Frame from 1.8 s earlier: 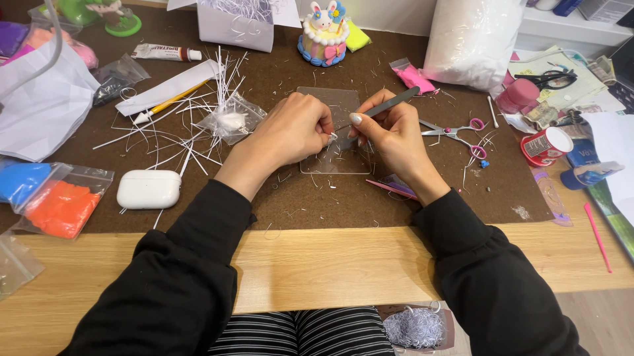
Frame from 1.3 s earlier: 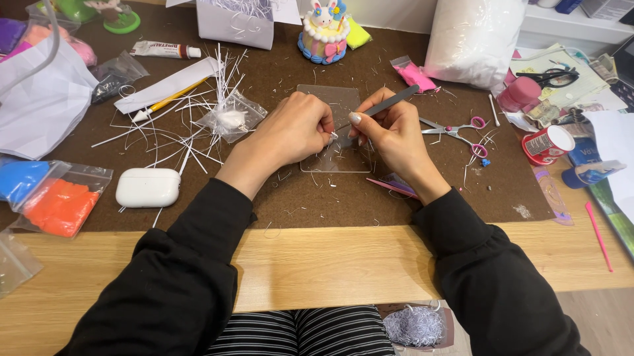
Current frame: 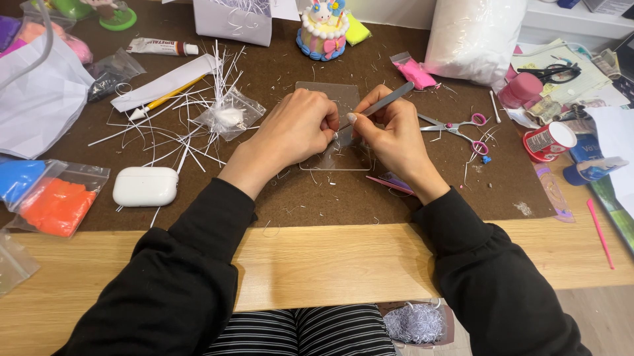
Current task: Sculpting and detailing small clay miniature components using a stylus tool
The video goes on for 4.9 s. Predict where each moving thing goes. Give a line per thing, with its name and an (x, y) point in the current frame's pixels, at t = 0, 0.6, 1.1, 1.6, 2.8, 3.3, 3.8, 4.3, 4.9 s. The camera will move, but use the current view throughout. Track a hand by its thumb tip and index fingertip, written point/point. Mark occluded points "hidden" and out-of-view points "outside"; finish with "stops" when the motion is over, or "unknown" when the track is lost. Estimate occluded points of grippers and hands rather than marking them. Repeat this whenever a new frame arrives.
gray metal tweezers: (378, 105) (379, 105) (379, 106) (379, 105) (382, 105) (373, 111) (389, 99) (377, 131) (377, 131)
left hand: (325, 134)/(325, 137) (326, 133)/(323, 137) (324, 132)/(323, 136) (323, 133)/(322, 137) (325, 132)/(322, 136) (326, 133)/(324, 136) (320, 120)/(322, 121) (319, 114)/(319, 116) (314, 116)/(311, 121)
right hand: (349, 117)/(354, 116) (349, 116)/(353, 115) (350, 115)/(354, 115) (349, 115)/(353, 114) (354, 112)/(358, 112) (350, 118)/(353, 117) (365, 107)/(369, 110) (396, 127)/(405, 126) (488, 236)/(467, 223)

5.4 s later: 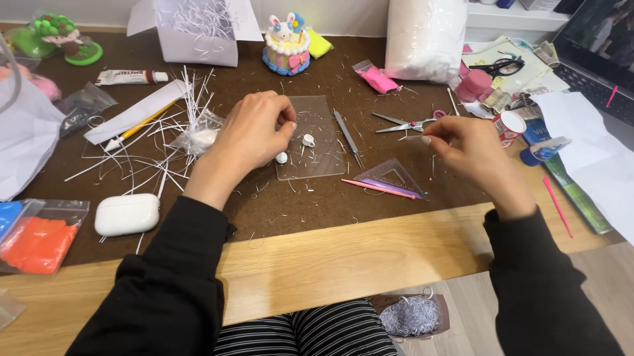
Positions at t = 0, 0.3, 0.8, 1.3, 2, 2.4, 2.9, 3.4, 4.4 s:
pink sculpting stylus: (378, 188) (378, 188) (385, 143) (361, 121) (329, 123) (334, 122) (331, 125) (335, 120) (342, 115)
left hand: (289, 127)/(288, 128) (294, 125)/(298, 126) (298, 136)/(304, 135) (302, 147)/(302, 142) (304, 143)/(299, 144) stops
right hand: (428, 145)/(426, 137) (410, 187)/(407, 176) (407, 141)/(400, 140) (357, 129)/(356, 133) (321, 126)/(322, 130) (325, 123)/(324, 128) (322, 125)/(322, 130) (327, 121)/(325, 126) (335, 112)/(332, 118)

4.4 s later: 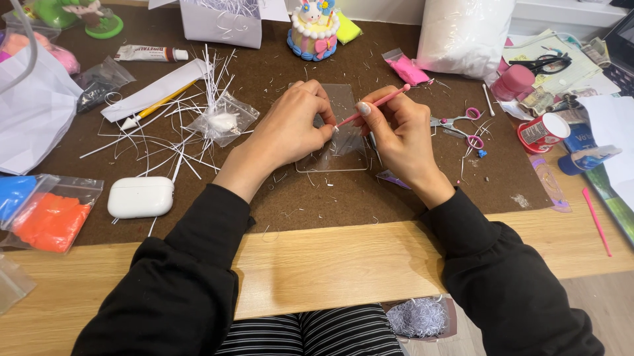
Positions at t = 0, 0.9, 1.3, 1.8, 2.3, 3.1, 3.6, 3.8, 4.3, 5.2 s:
pink sculpting stylus: (372, 106) (378, 103) (380, 103) (380, 104) (372, 111) (355, 114) (350, 109) (371, 98) (376, 98) (382, 98)
left hand: (328, 129)/(325, 133) (329, 131)/(326, 131) (325, 126)/(322, 128) (320, 129)/(317, 129) (311, 126)/(319, 115) (314, 130)/(325, 127) (315, 122)/(324, 124) (311, 120)/(325, 122) (320, 130)/(324, 125) (315, 135)/(318, 129)
right hand: (364, 102)/(360, 109) (369, 100)/(365, 106) (371, 100)/(366, 106) (372, 101)/(368, 106) (364, 108)/(360, 112) (345, 115)/(340, 119) (343, 106)/(339, 113) (361, 93)/(356, 103) (371, 91)/(366, 104) (372, 94)/(369, 103)

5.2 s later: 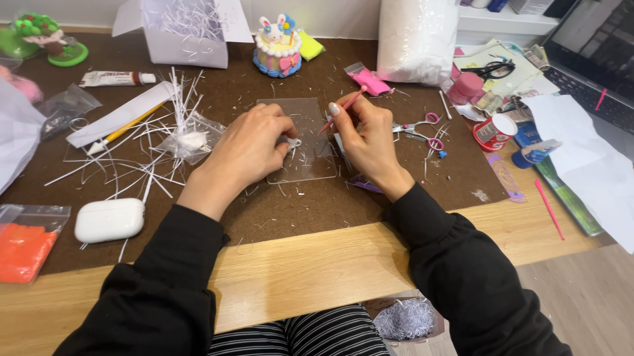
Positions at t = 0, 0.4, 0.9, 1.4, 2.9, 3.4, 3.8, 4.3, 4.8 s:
pink sculpting stylus: (343, 110) (341, 112) (356, 102) (346, 105) (341, 116) (344, 116) (345, 113) (342, 118) (346, 114)
miniature white clay cup with handle: (293, 143) (294, 144) (305, 110) (313, 116) (305, 110) (310, 112) stops
left hand: (285, 147)/(288, 141) (285, 147)/(284, 146) (301, 118)/(305, 110) (307, 117)/(315, 118) (304, 80)/(307, 114) (310, 84)/(312, 115) (311, 84)/(313, 114) (309, 83)/(313, 114) (312, 86)/(318, 116)
right hand: (334, 107)/(332, 115) (334, 106)/(332, 116) (359, 92)/(348, 99) (351, 96)/(341, 101) (344, 116)/(337, 110) (345, 113)/(343, 113) (347, 111)/(344, 110) (342, 124)/(343, 114) (348, 105)/(345, 110)

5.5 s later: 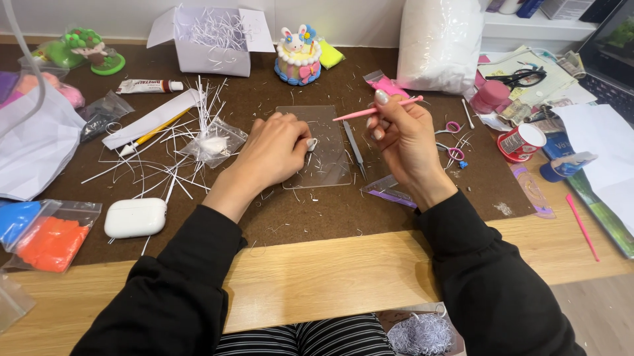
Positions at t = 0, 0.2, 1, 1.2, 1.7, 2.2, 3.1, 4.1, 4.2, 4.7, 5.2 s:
pink sculpting stylus: (377, 110) (369, 116) (370, 116) (364, 120) (365, 120) (365, 120) (364, 111) (365, 111) (365, 112) (375, 109) (365, 118)
miniature white clay cup with handle: (311, 144) (311, 146) (312, 146) (313, 147) (311, 145) (313, 147) (321, 116) (322, 117) (322, 117) (306, 145) (301, 146)
left hand: (307, 141)/(306, 147) (306, 145)/(304, 147) (303, 139)/(303, 139) (306, 145)/(306, 147) (305, 146)/(304, 149) (304, 145)/(306, 141) (312, 108)/(322, 119) (316, 109)/(323, 121) (316, 110)/(322, 120) (301, 142)/(300, 142) (290, 138)/(293, 137)
right hand: (377, 97)/(375, 108) (362, 105)/(365, 116) (361, 105)/(365, 117) (353, 111)/(357, 120) (353, 111)/(356, 120) (356, 110)/(358, 119) (368, 104)/(361, 104) (369, 103)/(363, 103) (368, 103)/(364, 104) (377, 100)/(371, 101) (354, 116)/(353, 117)

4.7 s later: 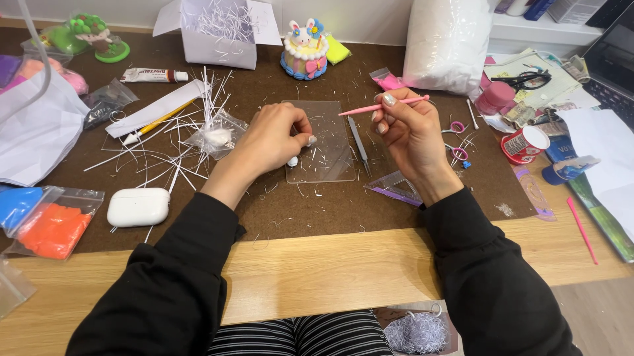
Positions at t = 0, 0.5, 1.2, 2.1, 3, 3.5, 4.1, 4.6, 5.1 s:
pink sculpting stylus: (383, 106) (373, 115) (353, 128) (357, 123) (380, 122) (375, 125) stops
miniature white clay cup with handle: (311, 140) (306, 142) (307, 145) (316, 152) (304, 139) stops
small white clay ball: (292, 161) (292, 161) (292, 161) (292, 161) (291, 160) (270, 137) (264, 134) (263, 134) hidden
left hand: (307, 137)/(306, 137) (296, 132)/(299, 131) (300, 139)/(302, 142) (306, 150)/(308, 153) (284, 170)/(284, 158) (270, 150)/(266, 140) (252, 136)/(258, 137) (250, 136)/(256, 139) (275, 139)/(282, 129)
right hand: (386, 97)/(380, 98) (361, 113)/(361, 114) (345, 125)/(344, 126) (349, 120)/(345, 122) (375, 125)/(369, 116) (320, 146)/(314, 126) (314, 160)/(299, 134) (319, 150)/(304, 122) (314, 148)/(311, 136)

